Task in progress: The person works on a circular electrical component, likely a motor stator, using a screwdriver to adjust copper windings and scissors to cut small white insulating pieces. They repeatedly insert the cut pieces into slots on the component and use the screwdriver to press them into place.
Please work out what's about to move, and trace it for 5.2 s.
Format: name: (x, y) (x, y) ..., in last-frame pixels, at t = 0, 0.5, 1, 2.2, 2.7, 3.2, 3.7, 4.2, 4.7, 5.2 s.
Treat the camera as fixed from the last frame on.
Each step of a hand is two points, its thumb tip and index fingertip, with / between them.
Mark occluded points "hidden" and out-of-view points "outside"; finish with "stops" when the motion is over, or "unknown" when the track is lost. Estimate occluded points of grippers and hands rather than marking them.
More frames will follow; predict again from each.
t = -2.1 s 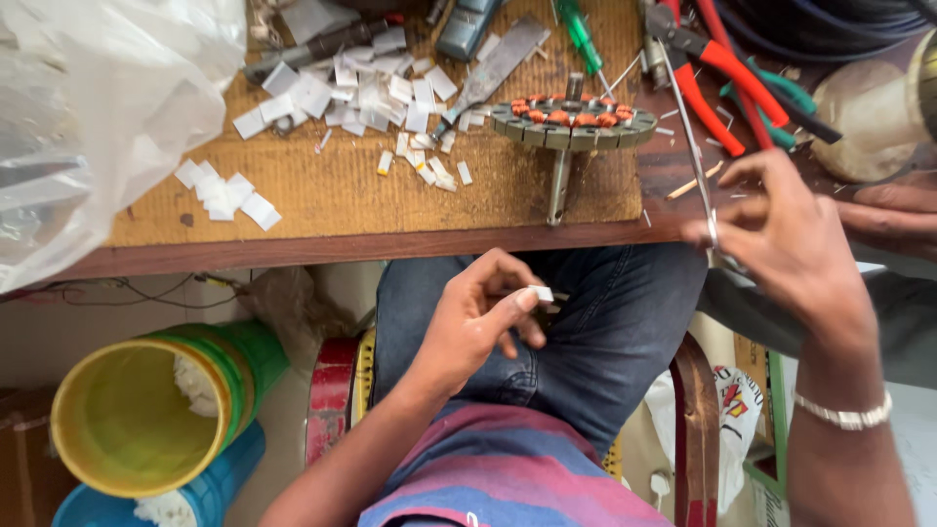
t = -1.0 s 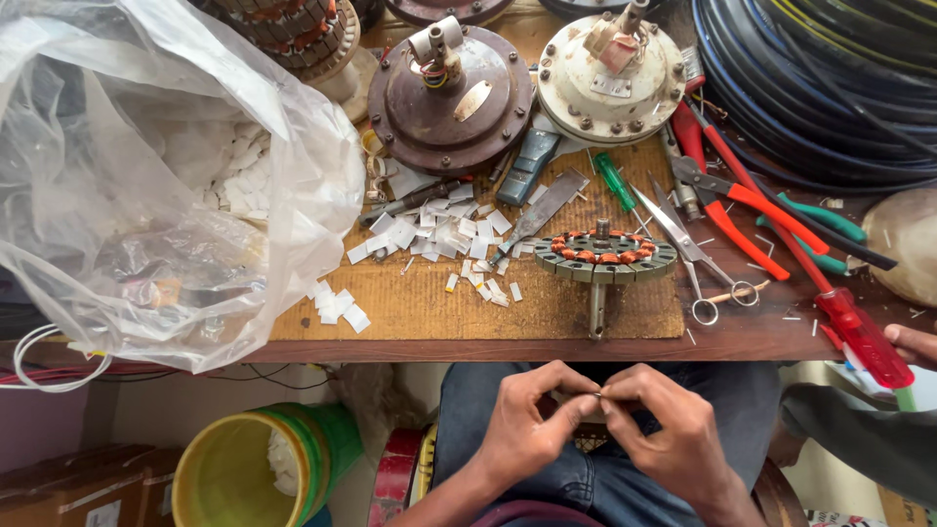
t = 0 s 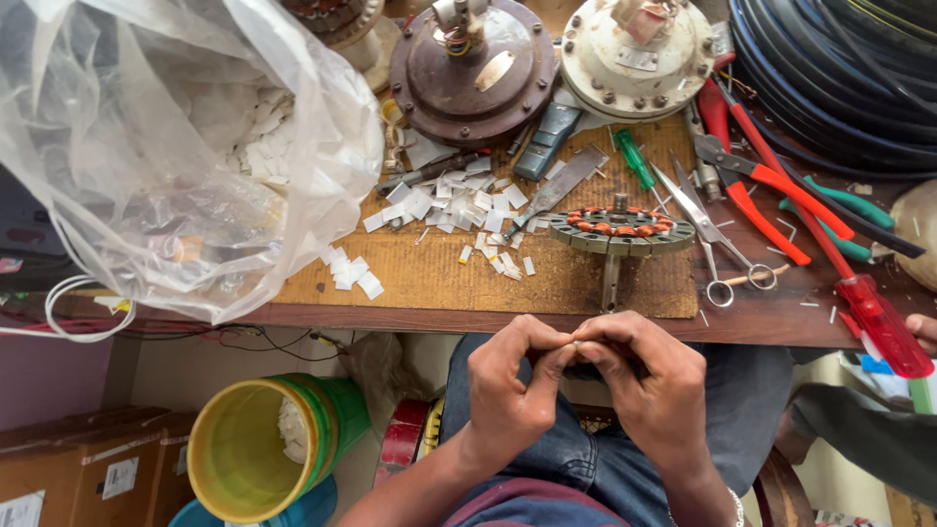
small white insulating piece: (575, 343) (617, 343) (605, 345) hidden hidden hidden (536, 488) (519, 485) (556, 443) (577, 287)
round stator with copper windings and shaft: (618, 231) (618, 231) (618, 231) (618, 231) (618, 231) (618, 231) (618, 231) (618, 231) (618, 231) (566, 237)
left hand: (574, 343)/(564, 342) (605, 342)/(605, 331) (591, 353)/(591, 343) unknown
right hand: (586, 342)/(592, 332) (617, 347)/(633, 327) (604, 344)/(614, 330) unknown

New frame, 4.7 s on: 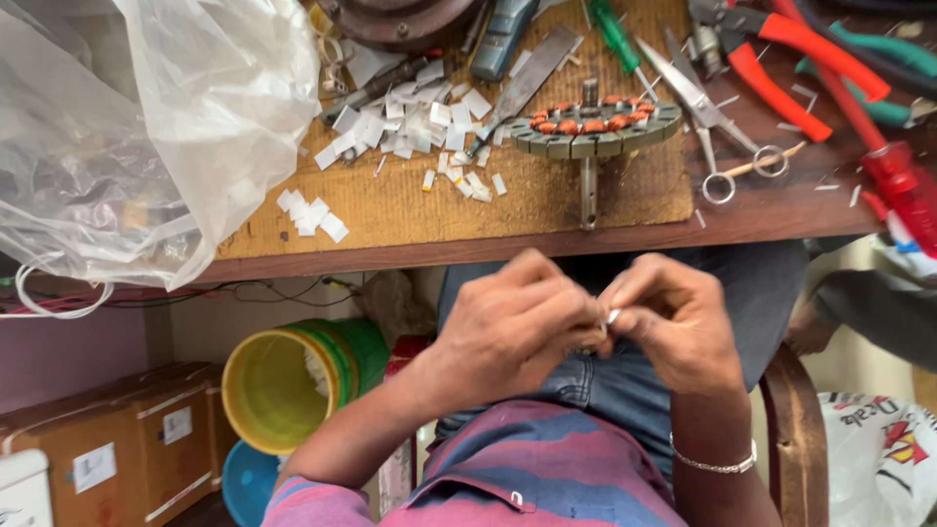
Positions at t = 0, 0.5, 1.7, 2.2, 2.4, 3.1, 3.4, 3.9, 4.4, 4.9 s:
small white insulating piece: (612, 316) (622, 149) (643, 119) (632, 101) (639, 101) (623, 129) (625, 125) (638, 124) (627, 154) (617, 181)
round stator with copper windings and shaft: (593, 127) (588, 95) (596, 78) (592, 91) (592, 101) (576, 117) (589, 119) (611, 111) (595, 121) (583, 164)
left hand: (598, 342)/(595, 324) (586, 112)/(600, 67) (618, 98)/(610, 58) (615, 101)/(612, 67) (621, 108)/(600, 75) (610, 140)/(627, 84) (608, 143)/(622, 112) (620, 143)/(627, 112) (607, 155)/(602, 126) (596, 186)/(620, 143)
right hand: (614, 313)/(616, 301) (629, 145)/(638, 138) (649, 119)/(672, 106) (647, 91)/(644, 82) (656, 98)/(658, 92) (638, 125)/(646, 123) (644, 121)/(646, 111) (664, 132)/(653, 119) (644, 140)/(624, 128) (620, 178)/(617, 182)

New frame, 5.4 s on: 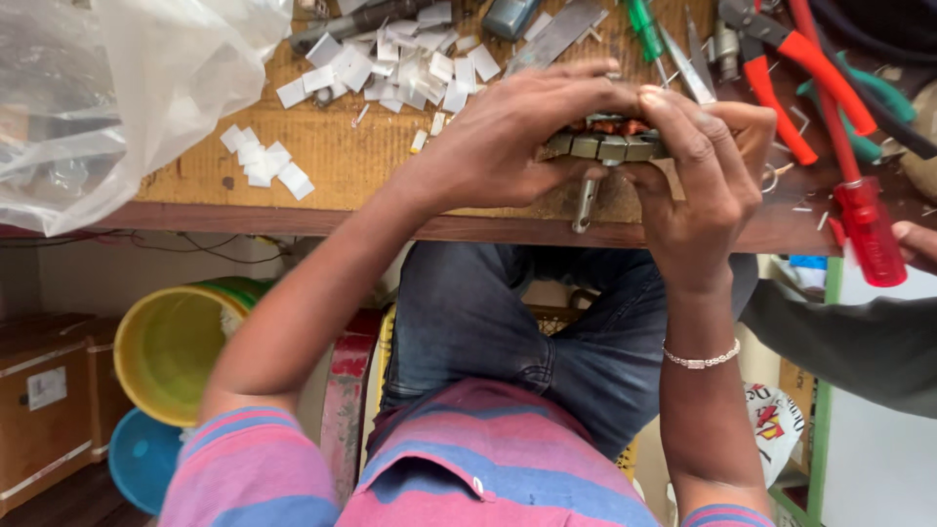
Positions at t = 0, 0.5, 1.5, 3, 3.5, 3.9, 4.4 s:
round stator with copper windings and shaft: (603, 139) (625, 135) (624, 115) (625, 104) (623, 118) (619, 123) (618, 124)
green-handled screwdriver: (649, 40) (649, 40) (649, 40) (649, 40) outside (861, 108) (807, 167)
left hand: (582, 166)/(632, 97) (631, 174)/(628, 92) (637, 159)/(615, 103) (644, 168)/(610, 104) (639, 167)/(607, 111) (652, 168)/(628, 115) (651, 170)/(613, 124)
right hand: (611, 160)/(649, 98) (634, 161)/(681, 99) (642, 139)/(656, 113) (757, 46)/outside (702, 33)/outside (891, 122)/(918, 76) (776, 162)/(895, 146)

